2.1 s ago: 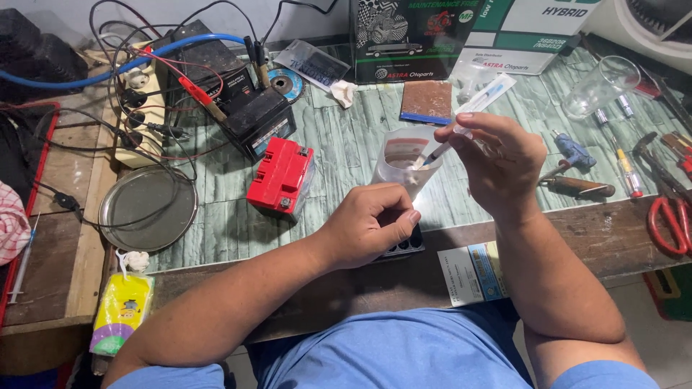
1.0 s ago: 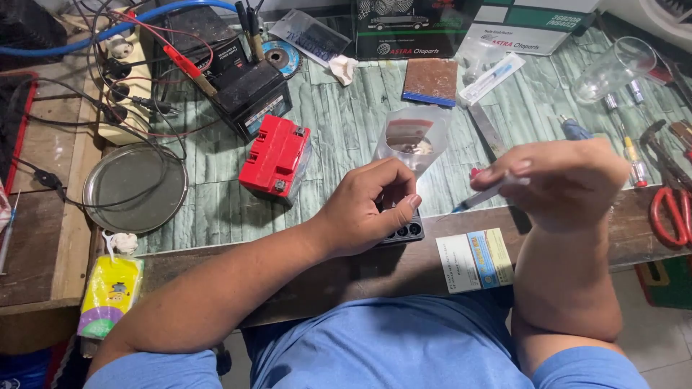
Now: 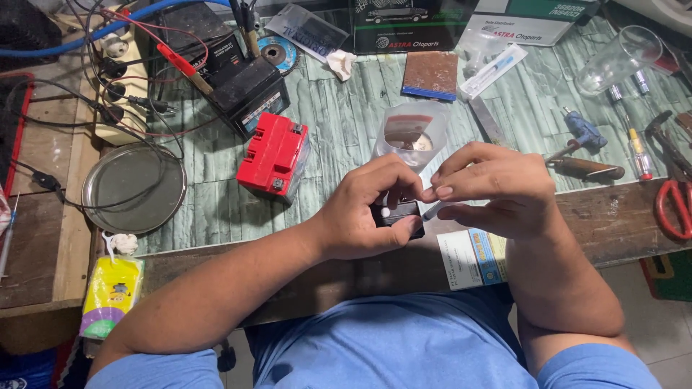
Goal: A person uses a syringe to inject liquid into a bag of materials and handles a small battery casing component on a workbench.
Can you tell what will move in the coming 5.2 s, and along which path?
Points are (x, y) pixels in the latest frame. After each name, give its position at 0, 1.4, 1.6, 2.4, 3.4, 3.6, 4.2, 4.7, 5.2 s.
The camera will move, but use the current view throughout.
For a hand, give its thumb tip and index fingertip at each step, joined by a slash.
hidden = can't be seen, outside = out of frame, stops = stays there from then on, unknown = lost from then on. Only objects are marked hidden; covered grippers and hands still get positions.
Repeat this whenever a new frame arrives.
left hand: (421, 220)/(420, 199) (427, 217)/(441, 206) (427, 218)/(443, 206) (429, 220)/(445, 210) (431, 219)/(447, 209) (431, 218)/(448, 208) (434, 220)/(436, 210) (424, 216)/(414, 198) (429, 219)/(443, 186)
right hand: (431, 209)/(439, 199) (434, 220)/(431, 215) (435, 218)/(430, 214) (434, 214)/(427, 214) (441, 208)/(431, 204) (441, 208)/(433, 201) (433, 226)/(424, 192) (432, 223)/(424, 195) (432, 222)/(431, 188)

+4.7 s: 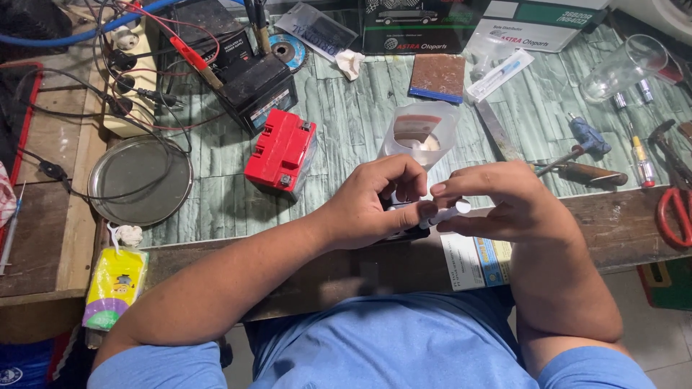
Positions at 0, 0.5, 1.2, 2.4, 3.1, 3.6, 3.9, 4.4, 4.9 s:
left hand: (433, 215)/(422, 198) (438, 218)/(452, 186) (438, 217)/(444, 208) (438, 218)/(443, 205) (440, 220)/(448, 215) (429, 220)/(444, 211) (436, 221)/(452, 211) (437, 222)/(444, 216) (436, 220)/(443, 217)
right hand: (439, 222)/(433, 194) (439, 222)/(440, 188) (442, 221)/(435, 202) (442, 223)/(434, 202) (448, 212)/(439, 201) (453, 219)/(438, 207) (455, 213)/(431, 217) (451, 222)/(439, 223) (458, 213)/(442, 215)

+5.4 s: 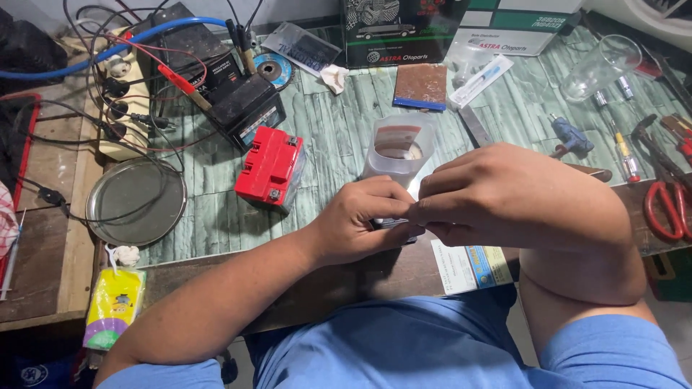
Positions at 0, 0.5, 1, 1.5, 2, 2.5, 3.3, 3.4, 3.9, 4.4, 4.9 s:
clear plastic syringe with blue needle hub: (415, 221) (417, 220) (421, 218) (423, 217) (424, 215) (426, 214) (425, 210) (426, 210) (432, 204) (419, 186) (490, 109)
left hand: (418, 230)/(424, 222) (418, 229)/(427, 218) (419, 228)/(428, 218) (419, 227)/(427, 217) (418, 227)/(430, 214) (418, 226)/(432, 214) (418, 225)/(434, 207) (418, 226)/(435, 195) (420, 228)/(428, 192) (409, 213)/(398, 156) (380, 194)/(365, 171)
right hand: (424, 220)/(421, 222) (425, 224)/(418, 213) (433, 224)/(423, 211) (434, 225)/(428, 210) (444, 219)/(428, 203) (442, 209)/(433, 200) (442, 196)/(437, 195) (448, 191)/(440, 191) (459, 175)/(445, 178) (427, 216)/(394, 143) (480, 130)/outside

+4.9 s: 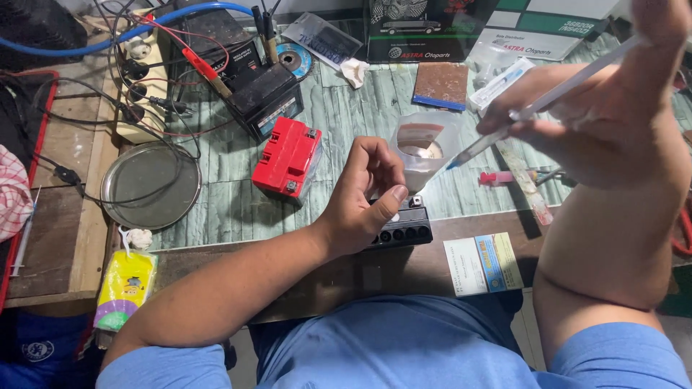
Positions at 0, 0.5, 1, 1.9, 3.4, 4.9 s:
clear plastic syringe with blue needle hub: (530, 111) (537, 61) (504, 54) (474, 76) (479, 170) (425, 217)
left hand: (403, 191)/(389, 167) (400, 190)/(386, 170) (405, 189)/(390, 177) (407, 196)/(399, 189) (413, 199)/(406, 192) (418, 202)/(413, 196)
right hand: (512, 132)/outside (564, 42)/(597, 1) (498, 58)/outside (467, 81)/(503, 19) (489, 165)/(502, 146) (447, 232)/(426, 223)

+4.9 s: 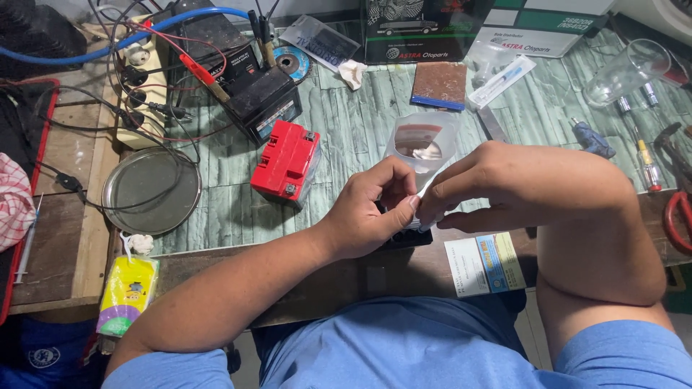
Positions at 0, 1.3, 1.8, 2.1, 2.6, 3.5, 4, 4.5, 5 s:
left hand: (416, 203)/(411, 196) (429, 218)/(433, 219) (431, 222)/(436, 221) (429, 219)/(433, 218) (432, 221)/(434, 218) (431, 220)/(436, 215) (431, 218)/(435, 214) (430, 221)/(432, 216) (406, 222)/(435, 189)
right hand: (445, 232)/(424, 224) (446, 221)/(431, 214) (439, 221)/(429, 213) (436, 218)/(428, 208) (441, 219)/(428, 204) (449, 215)/(438, 199) (454, 211)/(439, 196) (445, 211)/(434, 199) (450, 238)/(431, 206)

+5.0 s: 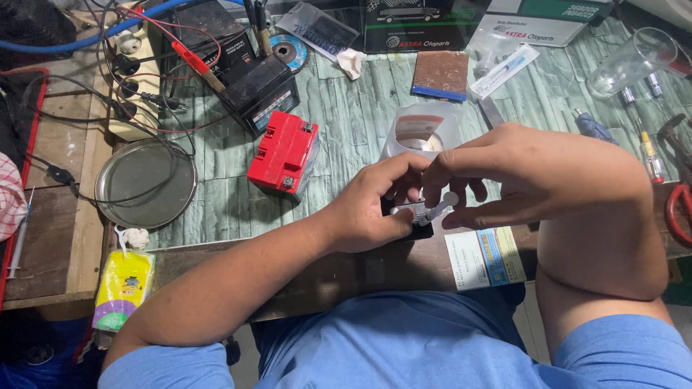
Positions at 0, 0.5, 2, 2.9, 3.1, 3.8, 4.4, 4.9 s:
clear plastic syringe with blue needle hub: (436, 211) (436, 209) (472, 99) (467, 106) (469, 105) (521, 87) (479, 226) (460, 225)
left hand: (407, 215)/(437, 181) (403, 211)/(433, 163) (386, 187)/(397, 155) (387, 189)/(399, 160) (387, 190)/(399, 160) (387, 189)/(401, 160) (391, 189)/(407, 166) (392, 187)/(409, 168)
right hand: (452, 232)/(433, 199) (444, 193)/(423, 205) (523, 52)/(486, 47) (495, 74)/(485, 51) (501, 71)/(495, 49) (578, 80)/(561, 39) (521, 246)/(495, 236) (491, 244)/(471, 239)

